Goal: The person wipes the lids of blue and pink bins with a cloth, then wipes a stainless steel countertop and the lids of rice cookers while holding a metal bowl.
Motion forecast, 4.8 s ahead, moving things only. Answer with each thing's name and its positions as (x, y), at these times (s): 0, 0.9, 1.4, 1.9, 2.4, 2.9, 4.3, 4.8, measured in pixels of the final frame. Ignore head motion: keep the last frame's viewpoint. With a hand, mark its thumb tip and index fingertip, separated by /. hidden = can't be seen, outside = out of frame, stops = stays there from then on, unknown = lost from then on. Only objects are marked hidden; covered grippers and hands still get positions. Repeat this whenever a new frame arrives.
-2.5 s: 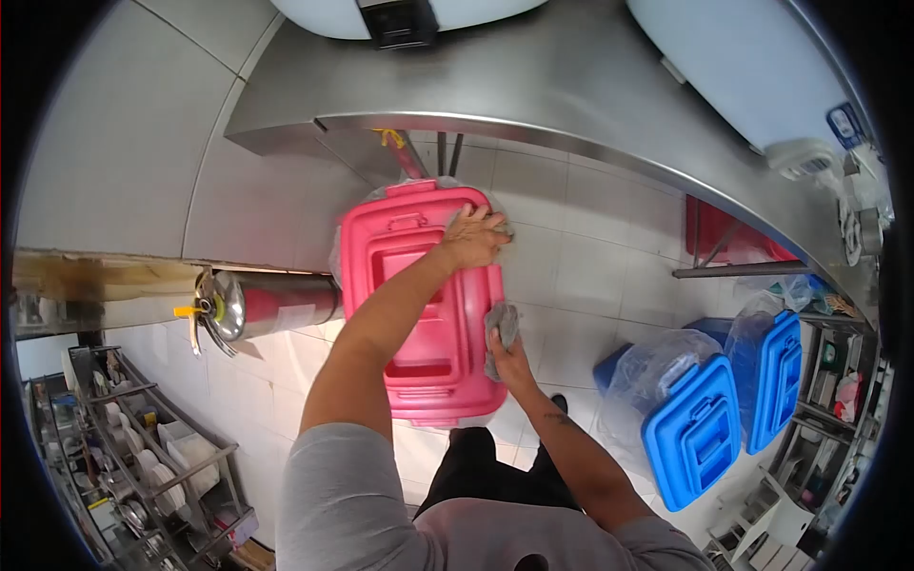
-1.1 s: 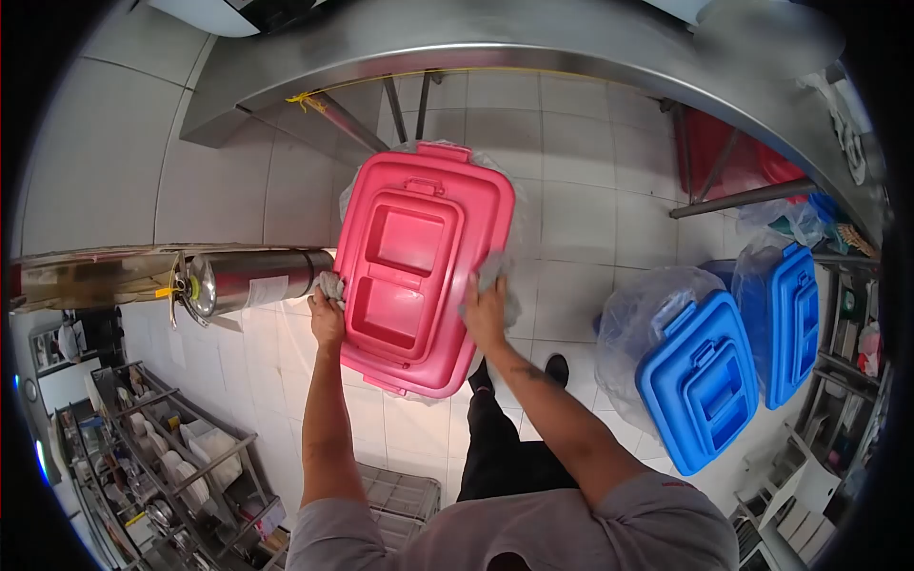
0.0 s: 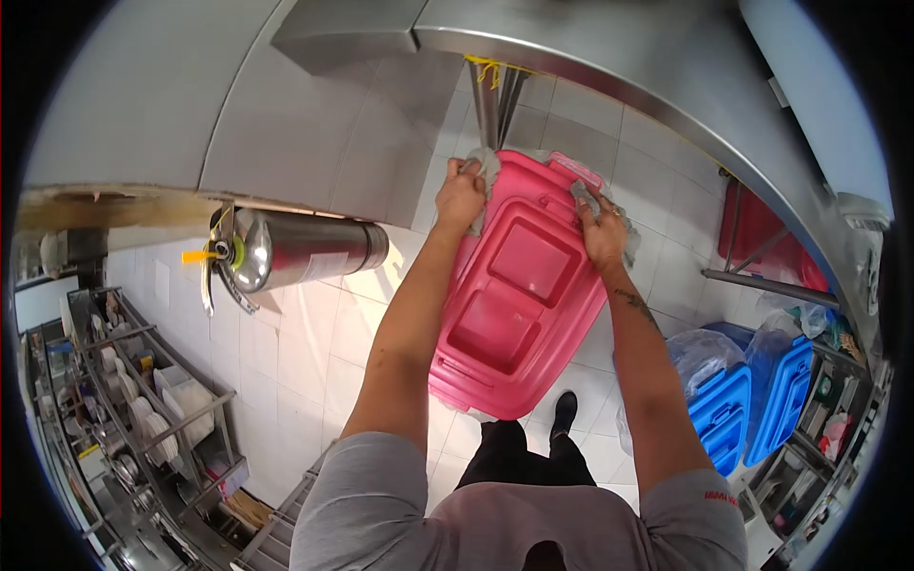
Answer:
beige-grey cloth: (483, 171) (498, 420) (476, 415) (438, 349) (448, 303) (510, 203) (480, 214) (454, 263)
dark grey cloth: (603, 214) (547, 367) (547, 329) (569, 288) (574, 271) (576, 272) (580, 279) (584, 292)
left hand: (481, 178)/(480, 165) (519, 427)/(498, 419) (481, 419)/(474, 415) (430, 337)/(422, 329) (451, 299)/(447, 272) (509, 202)/(502, 181) (475, 217)/(485, 192) (452, 275)/(456, 252)
right hand: (582, 201)/(592, 189) (538, 374)/(551, 355) (536, 317)/(557, 297) (556, 273)/(585, 254) (557, 273)/(584, 251) (556, 271)/(585, 249) (558, 271)/(584, 252) (563, 275)/(589, 256)

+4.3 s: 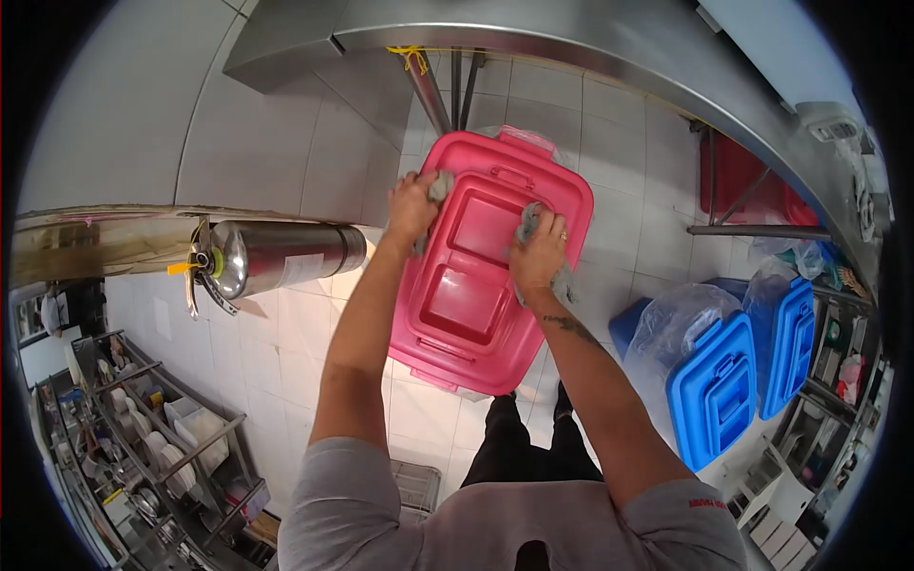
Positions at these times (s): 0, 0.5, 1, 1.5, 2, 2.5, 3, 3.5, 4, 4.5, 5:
beige-grey cloth: (434, 194) (417, 245) (460, 279) (520, 241) (497, 260) (509, 299) (482, 313) (481, 303) (444, 338) (498, 329) (414, 322)
dark grey cloth: (540, 240) (545, 251) (587, 322) (680, 364) stops
left hand: (431, 198)/(436, 173) (416, 256)/(417, 234) (464, 230)/(461, 231) (522, 228)/(518, 220) (520, 256)/(511, 261) (505, 306)/(499, 287) (488, 320)/(476, 304) (479, 321)/(473, 300) (457, 326)/(454, 338) (507, 307)/(507, 306) (458, 346)/(446, 330)
right hand: (517, 235)/(538, 212) (522, 239)/(543, 215) (605, 317)/(610, 300) (708, 356)/(720, 348) stops

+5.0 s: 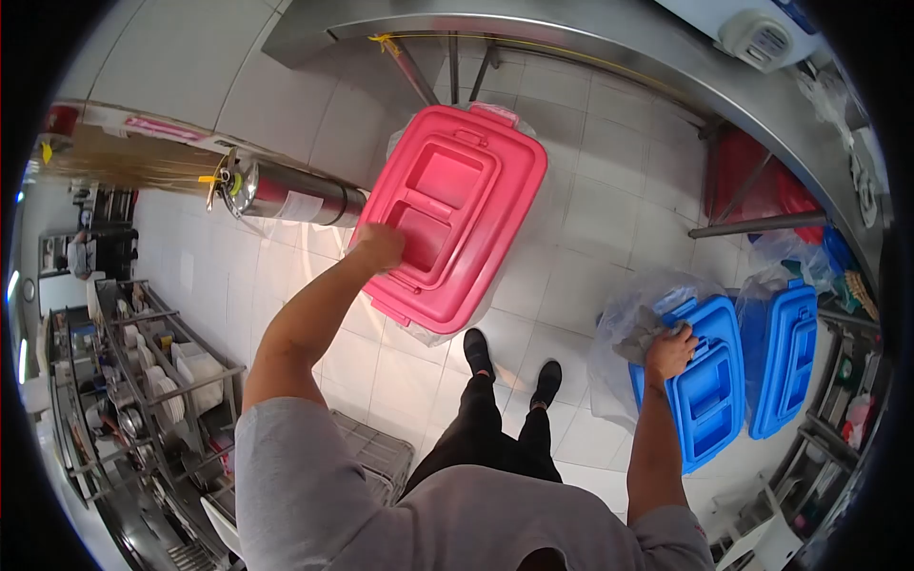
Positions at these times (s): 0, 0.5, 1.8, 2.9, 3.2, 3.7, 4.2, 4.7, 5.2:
pink bin with lid: (450, 214) (450, 214) (450, 214) (450, 214) (446, 211) (450, 202) (463, 181) (455, 194) (433, 213)
beige-grey cloth: (366, 237) (483, 218) (388, 162) (400, 156) (366, 228) (375, 226) (411, 238) (408, 238) (377, 273)
dark grey cloth: (643, 337) (639, 335) (479, 179) (479, 172) (492, 217) (516, 217) (552, 184) (561, 213) (578, 308)
left hand: (399, 262)/(394, 252) (497, 213)/(505, 193) (394, 163)/(391, 152) (401, 130)/(395, 137) (364, 210)/(375, 216) (367, 206)/(378, 211) (395, 220)/(408, 222) (389, 214)/(387, 229) (356, 276)/(367, 290)
right hand: (673, 332)/(687, 326) (670, 330)/(684, 324) (466, 184)/(482, 161) (472, 178)/(485, 155) (485, 206)/(515, 205) (508, 192)/(542, 213) (541, 161)/(566, 176) (559, 187)/(578, 198) (578, 279)/(602, 272)

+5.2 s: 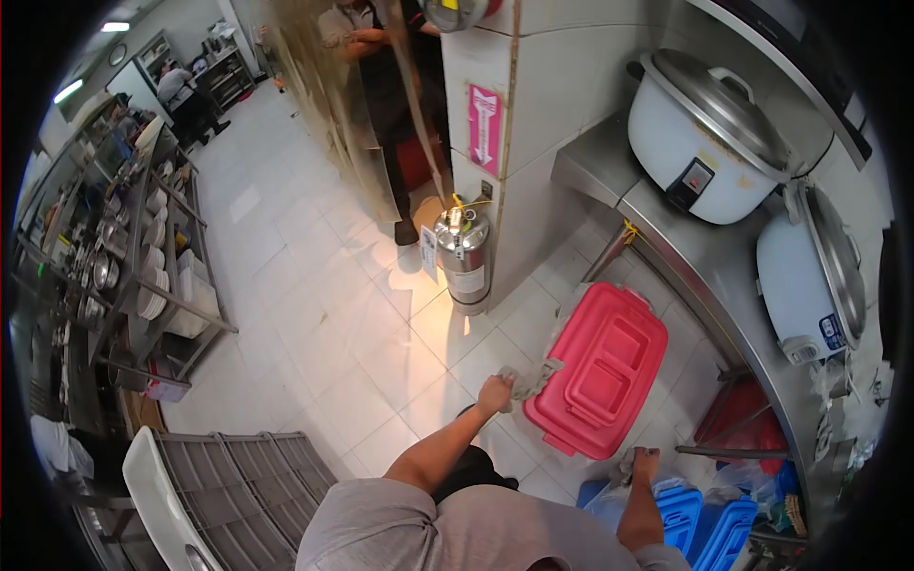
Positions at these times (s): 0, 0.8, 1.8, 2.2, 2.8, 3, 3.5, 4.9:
pink bin with lid: (600, 368) (604, 360) (564, 365) (591, 354) (618, 343) (621, 339) (625, 340) (619, 377)
beige-grey cloth: (528, 381) (556, 333) (501, 302) (541, 234) (591, 249) hidden hidden (582, 373)
dark grey cloth: (628, 465) (618, 415) (594, 459) (609, 414) (636, 374) (637, 374) (638, 372) (597, 426)
left hand: (514, 374)/(504, 387) (554, 312)/(555, 320) (488, 322)/(507, 309) (523, 247)/(538, 228) (615, 268)/(606, 269) (595, 285)/(589, 287) (592, 245)/(591, 246) (583, 408)/(585, 384)
right hand: (640, 447)/(652, 448) (625, 396)/(637, 394) (595, 439)/(608, 434) (622, 399)/(636, 397) (641, 359)/(655, 368) (641, 359)/(653, 367) (642, 360)/(656, 366) (588, 426)/(610, 421)

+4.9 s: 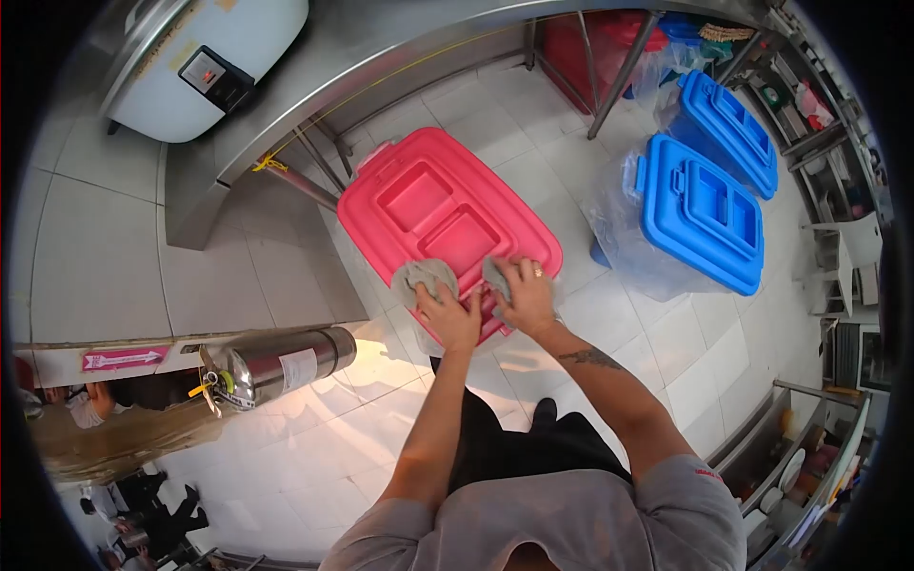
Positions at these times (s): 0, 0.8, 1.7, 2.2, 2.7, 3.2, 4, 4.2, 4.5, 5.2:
pink bin with lid: (446, 228) (428, 196) (399, 152) (386, 159) (396, 132) stops
blue bin with lid: (688, 217) (688, 217) (688, 217) (688, 217) (697, 210) (695, 218) (700, 219) (690, 220) (685, 221) (649, 199)
beige-grey cloth: (423, 281) (397, 229) hidden hidden (415, 214) (624, 231) (679, 225) (720, 251) (709, 243) (622, 188)
dark grey cloth: (503, 281) (497, 236) (420, 137) (534, 174) (655, 234) (779, 271) (756, 231) (750, 228) (755, 237) (711, 242)
left hand: (472, 290)/(440, 279) (444, 248)/(413, 226) (369, 141)/(349, 126) (338, 153)/(333, 148) (410, 201)/(405, 203) (611, 199)/(612, 207) (698, 236)/(692, 221) (739, 271)/(736, 255) (723, 257)/(722, 242) (634, 206)/(628, 191)
right hand: (500, 292)/(503, 260) (450, 233)/(450, 211) (374, 124)/(380, 119) (381, 88)/(388, 81) (667, 195)/(663, 195) (787, 243)/(785, 241) (738, 193)/(735, 181) (749, 186)/(749, 178) (758, 201)/(750, 200) (724, 202)/(714, 208)

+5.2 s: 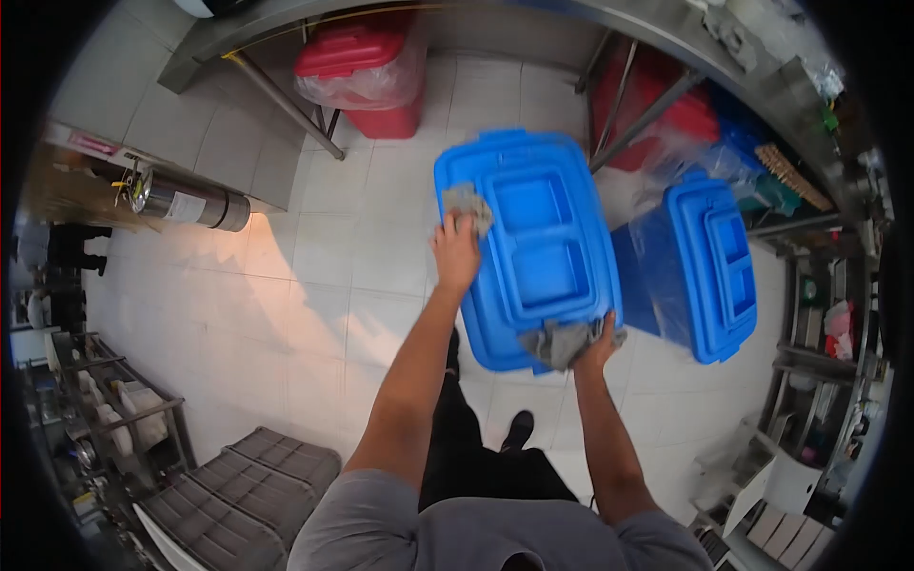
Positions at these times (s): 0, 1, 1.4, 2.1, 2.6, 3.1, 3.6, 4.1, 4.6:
blue bin with lid: (528, 250) (495, 186) (486, 157) (455, 76) (472, 80) (473, 67) stops
beige-grey cloth: (466, 208) (479, 207) (464, 165) (437, 30) (483, 111) (534, 224) (698, 261) (706, 237) (701, 257)
dark grey cloth: (566, 343) (555, 274) (543, 235) (494, 83) (529, 124) (718, 349) (764, 321) (751, 307) (751, 305)
left hand: (470, 234)/(470, 215) (516, 221)/(504, 220) (500, 180)/(489, 178) (455, 37)/(449, 33) (468, 28)/(464, 21) (524, 186)/(527, 196) (708, 261)/(705, 253) (714, 253)/(712, 239) (707, 265)/(705, 256)
right hand: (611, 313)/(606, 314) (567, 246)/(587, 229) (540, 203)/(560, 183) (484, 66)/(510, 49) (550, 124)/(565, 109) (742, 336)/(735, 336) (781, 311)/(788, 310) (739, 283)/(747, 267) (744, 287)/(746, 280)

